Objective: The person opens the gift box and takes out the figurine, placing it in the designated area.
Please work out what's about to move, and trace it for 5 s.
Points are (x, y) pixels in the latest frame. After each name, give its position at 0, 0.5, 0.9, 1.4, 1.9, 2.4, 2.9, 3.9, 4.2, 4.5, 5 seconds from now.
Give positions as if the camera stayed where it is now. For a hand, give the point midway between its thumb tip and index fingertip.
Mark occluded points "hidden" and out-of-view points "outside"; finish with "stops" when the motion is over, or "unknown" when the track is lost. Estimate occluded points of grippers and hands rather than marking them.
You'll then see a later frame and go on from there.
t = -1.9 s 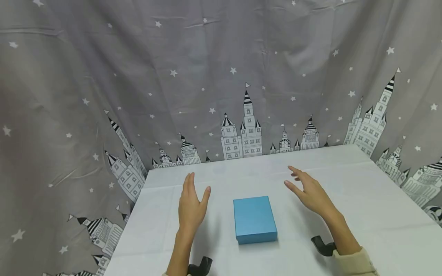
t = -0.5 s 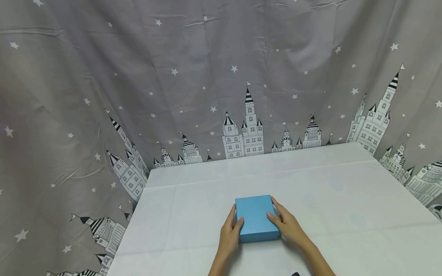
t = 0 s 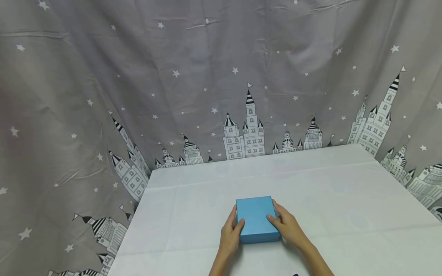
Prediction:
blue gift box lid: (258, 217) (257, 215) (255, 209) (252, 205) (250, 203) (248, 201) (248, 198) (249, 200) stops
left hand: (231, 210) (230, 207) (228, 202) stops
right hand: (261, 206) (262, 204) (260, 199) (259, 195) (258, 194) (253, 197) (253, 195) (253, 196) (255, 197) (255, 198) (255, 195)

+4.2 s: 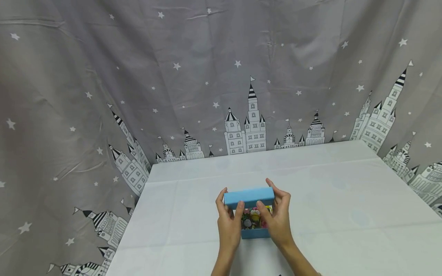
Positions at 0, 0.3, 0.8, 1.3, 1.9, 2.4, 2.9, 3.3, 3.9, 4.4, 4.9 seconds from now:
blue gift box lid: (249, 199) (250, 200) (249, 199) (241, 198) (210, 206) (207, 219) (211, 223) stops
blue gift box base: (257, 219) (257, 219) (257, 219) (257, 219) (257, 219) (257, 219) (257, 219) (257, 219) (257, 219) (257, 219) (261, 208)
left hand: (226, 194) (226, 194) (229, 195) (221, 198) (190, 204) (188, 217) (194, 226) (196, 226) (192, 213) (228, 207) (240, 212)
right hand: (257, 194) (257, 195) (257, 191) (246, 194) (216, 202) (210, 216) (214, 227) (215, 227) (205, 239) (258, 207) (260, 212)

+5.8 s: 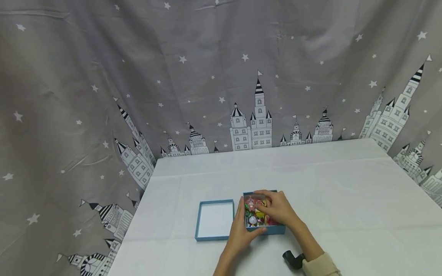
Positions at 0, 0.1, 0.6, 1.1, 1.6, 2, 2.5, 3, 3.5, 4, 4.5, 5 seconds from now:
small pink and green figurine: (251, 204) (251, 204) (251, 203) (251, 203) (265, 191) (298, 191) (305, 198) stops
right hand: (246, 199) (244, 200) (243, 203) (244, 204) (258, 192) (290, 192) (297, 199) (298, 196) (266, 196) (244, 214) (244, 218) (244, 218)

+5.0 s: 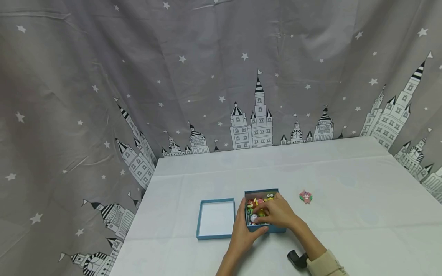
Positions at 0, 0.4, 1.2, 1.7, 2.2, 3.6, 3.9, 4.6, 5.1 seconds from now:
blue and white penguin figurine: (254, 217) (254, 214) (313, 180) (324, 193) (322, 195) hidden (319, 196) stops
right hand: (245, 217) (245, 212) (302, 179) (314, 189) (312, 192) (274, 192) (262, 198) stops

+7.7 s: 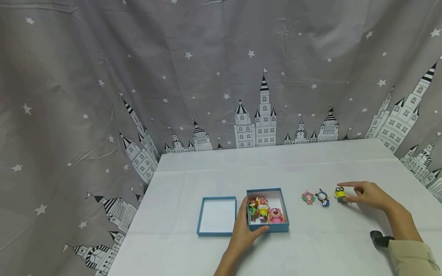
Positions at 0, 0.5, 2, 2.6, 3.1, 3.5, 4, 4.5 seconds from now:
right hand: (331, 192) (321, 182) (258, 202) (260, 202) (258, 203) (256, 206) stops

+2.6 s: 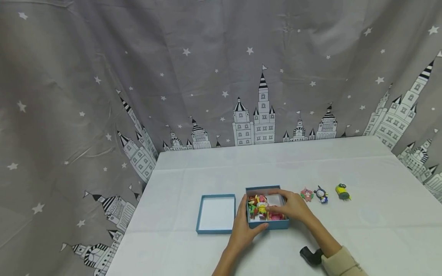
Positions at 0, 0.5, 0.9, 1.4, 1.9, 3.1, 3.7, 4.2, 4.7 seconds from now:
pink-headed figurine in yellow outfit: (262, 205) (261, 204) (262, 204) (262, 205) (261, 205) (261, 205) (261, 204) (262, 200) (279, 191)
right hand: (259, 200) (257, 201) (255, 204) (254, 205) (254, 206) (255, 205) (254, 204) (255, 201) (272, 193)

